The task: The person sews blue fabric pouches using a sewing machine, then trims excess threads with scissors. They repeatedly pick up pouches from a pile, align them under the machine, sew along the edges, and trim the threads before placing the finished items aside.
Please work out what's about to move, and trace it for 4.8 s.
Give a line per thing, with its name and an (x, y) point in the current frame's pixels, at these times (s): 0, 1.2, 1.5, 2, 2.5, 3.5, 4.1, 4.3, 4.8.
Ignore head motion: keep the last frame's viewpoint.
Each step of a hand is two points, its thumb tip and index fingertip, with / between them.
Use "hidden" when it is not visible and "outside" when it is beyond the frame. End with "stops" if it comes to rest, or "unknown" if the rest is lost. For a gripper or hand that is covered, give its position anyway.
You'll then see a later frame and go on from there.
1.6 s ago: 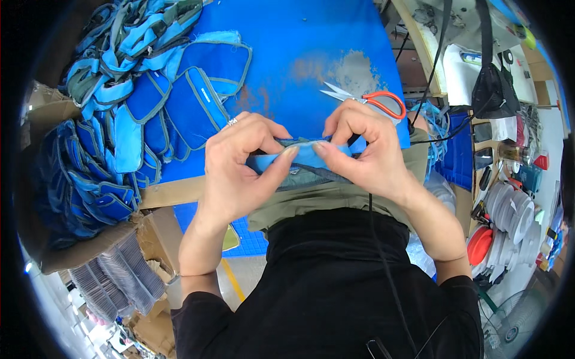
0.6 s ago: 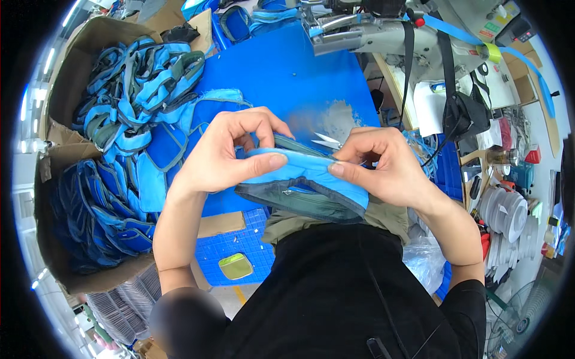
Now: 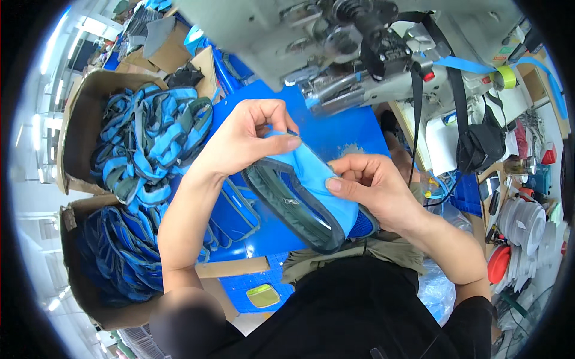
blue and gray fabric pouch: (304, 193) (298, 151) (293, 143) (297, 143) (302, 135) (308, 150) (306, 133) (305, 128) (299, 136)
left hand: (297, 144)/(278, 144) (281, 74)/(289, 61) (267, 58)/(283, 47) (274, 53)/(290, 43) (307, 189)/(307, 176) (300, 135)/(298, 128) (320, 141)/(323, 124) (312, 122)/(315, 108) (309, 134)/(308, 120)
right hand: (330, 182)/(321, 180) (320, 125)/(312, 121) (317, 113)/(311, 114) (319, 112)/(311, 117) (330, 133)/(327, 126) (324, 152)/(333, 133) (319, 148)/(323, 136) (313, 130)/(318, 116) (307, 137)/(320, 125)

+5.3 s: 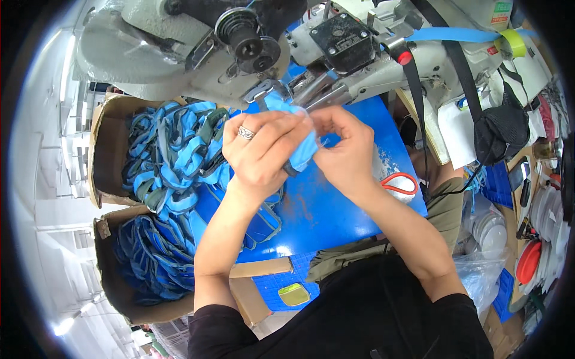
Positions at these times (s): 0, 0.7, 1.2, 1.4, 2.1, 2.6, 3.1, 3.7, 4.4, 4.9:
blue and gray fabric pouch: (296, 135) (294, 146) (309, 151) (309, 153) (295, 159) (304, 149) (277, 146) (283, 146) (295, 135) (295, 139)
left hand: (297, 142)/(305, 124) (299, 145)/(300, 133) (296, 140)/(303, 125) (303, 138)/(303, 120) (304, 154)/(305, 128) (305, 149)/(304, 118) (280, 124)/(282, 116) (290, 138)/(289, 124) (275, 139)/(257, 116) (294, 129)/(292, 119)
right hand: (308, 134)/(311, 122) (301, 134)/(313, 121) (309, 136)/(309, 120) (310, 133)/(308, 118) (315, 157)/(312, 136) (309, 137)/(304, 116) (311, 138)/(306, 121) (314, 133)/(307, 118) (311, 126)/(312, 109) (307, 141)/(313, 127)

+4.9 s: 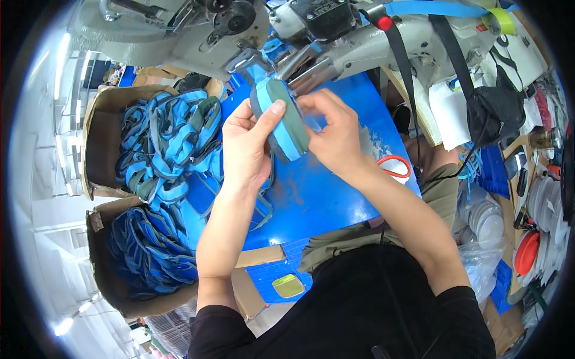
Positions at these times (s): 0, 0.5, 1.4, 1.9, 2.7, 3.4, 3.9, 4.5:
blue and gray fabric pouch: (280, 117) (283, 116) (294, 134) (302, 120) (285, 116) (290, 134) (286, 120) (281, 113)
left hand: (279, 105)/(277, 97) (285, 96)/(276, 83) (286, 82)/(269, 70) (263, 77)/(270, 81) (304, 130)/(304, 123) (303, 124)/(304, 124) (293, 98)/(292, 100) (286, 111)/(290, 109)
right hand: (294, 120)/(299, 105) (297, 117)/(300, 104) (311, 122)/(304, 111) (352, 130)/(353, 114) (330, 149)/(325, 131) (329, 164)/(325, 153) (317, 146)/(312, 135) (308, 130)/(305, 116)

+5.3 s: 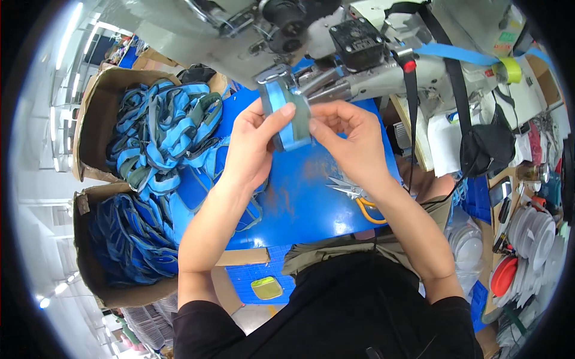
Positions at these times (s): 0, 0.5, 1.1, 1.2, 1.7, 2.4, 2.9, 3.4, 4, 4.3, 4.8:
blue and gray fabric pouch: (286, 109) (286, 114) (285, 117) (289, 117) (283, 112) (288, 112) (291, 122) (287, 123) (296, 119) (284, 115) (305, 116)
left hand: (291, 107)/(295, 103) (286, 110)/(292, 103) (294, 114)/(297, 106) (296, 112)/(298, 103) (289, 114)/(289, 102) (295, 115)/(292, 95) (296, 111)/(288, 96) (288, 113)/(292, 109) (303, 114)/(300, 101) (326, 142)/(299, 109) (347, 154)/(323, 109)
right hand: (311, 126)/(310, 114) (324, 132)/(323, 119) (311, 132)/(315, 122) (312, 133)/(314, 123) (305, 121)/(309, 109) (307, 129)/(311, 118) (308, 130)/(307, 112) (309, 143)/(304, 124) (308, 111)/(307, 113) (328, 106)/(323, 110) (374, 112)/(354, 121)

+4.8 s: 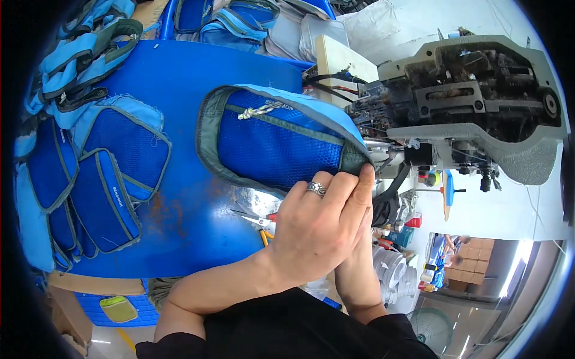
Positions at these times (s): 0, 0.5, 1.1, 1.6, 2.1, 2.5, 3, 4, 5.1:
blue and gray fabric pouch: (283, 139) (307, 143) (306, 155) (315, 160) (316, 165) (314, 158) (312, 152) (317, 148) (309, 148)
left hand: (354, 213)/(368, 172) (337, 154)/(322, 150) (328, 145)/(322, 135) (333, 143)/(325, 131) (320, 146)/(316, 144) (328, 164)/(321, 152) (334, 141)/(324, 128) (334, 151)/(325, 137) (319, 154)/(315, 136)
right hand: (352, 172)/(328, 170) (324, 161)/(317, 156) (304, 181)/(308, 160) (322, 179)/(320, 156) (322, 192)/(324, 172) (310, 192)/(314, 174) (312, 172)/(314, 160) (321, 163)/(326, 149) (315, 169)/(323, 161)

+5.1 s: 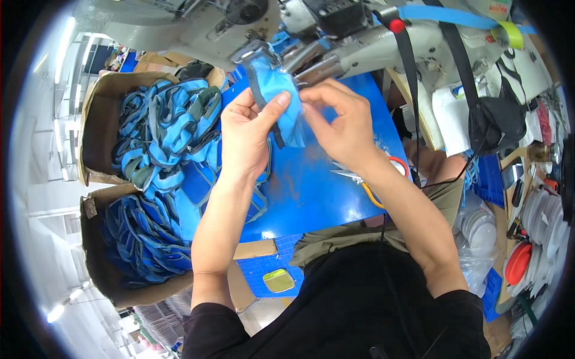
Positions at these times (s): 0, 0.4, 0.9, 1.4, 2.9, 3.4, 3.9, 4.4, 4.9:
blue and gray fabric pouch: (274, 101) (278, 107) (278, 105) (286, 113) (298, 126) (299, 121) (297, 129) (289, 120) (279, 99)
left hand: (285, 99)/(283, 88) (279, 87)/(277, 80) (278, 93)/(269, 80) (284, 87)/(277, 74) (248, 64)/(262, 59) (265, 69)/(269, 63) (263, 65)/(267, 62) (256, 57)/(269, 53) (253, 38)/(259, 34)
right hand: (306, 109)/(303, 99) (297, 100)/(295, 89) (289, 113)/(296, 99) (295, 113)/(298, 103) (296, 99)/(293, 93) (376, 55)/(370, 65) (295, 107)/(289, 102) (303, 105)/(294, 99) (297, 95)/(294, 87)

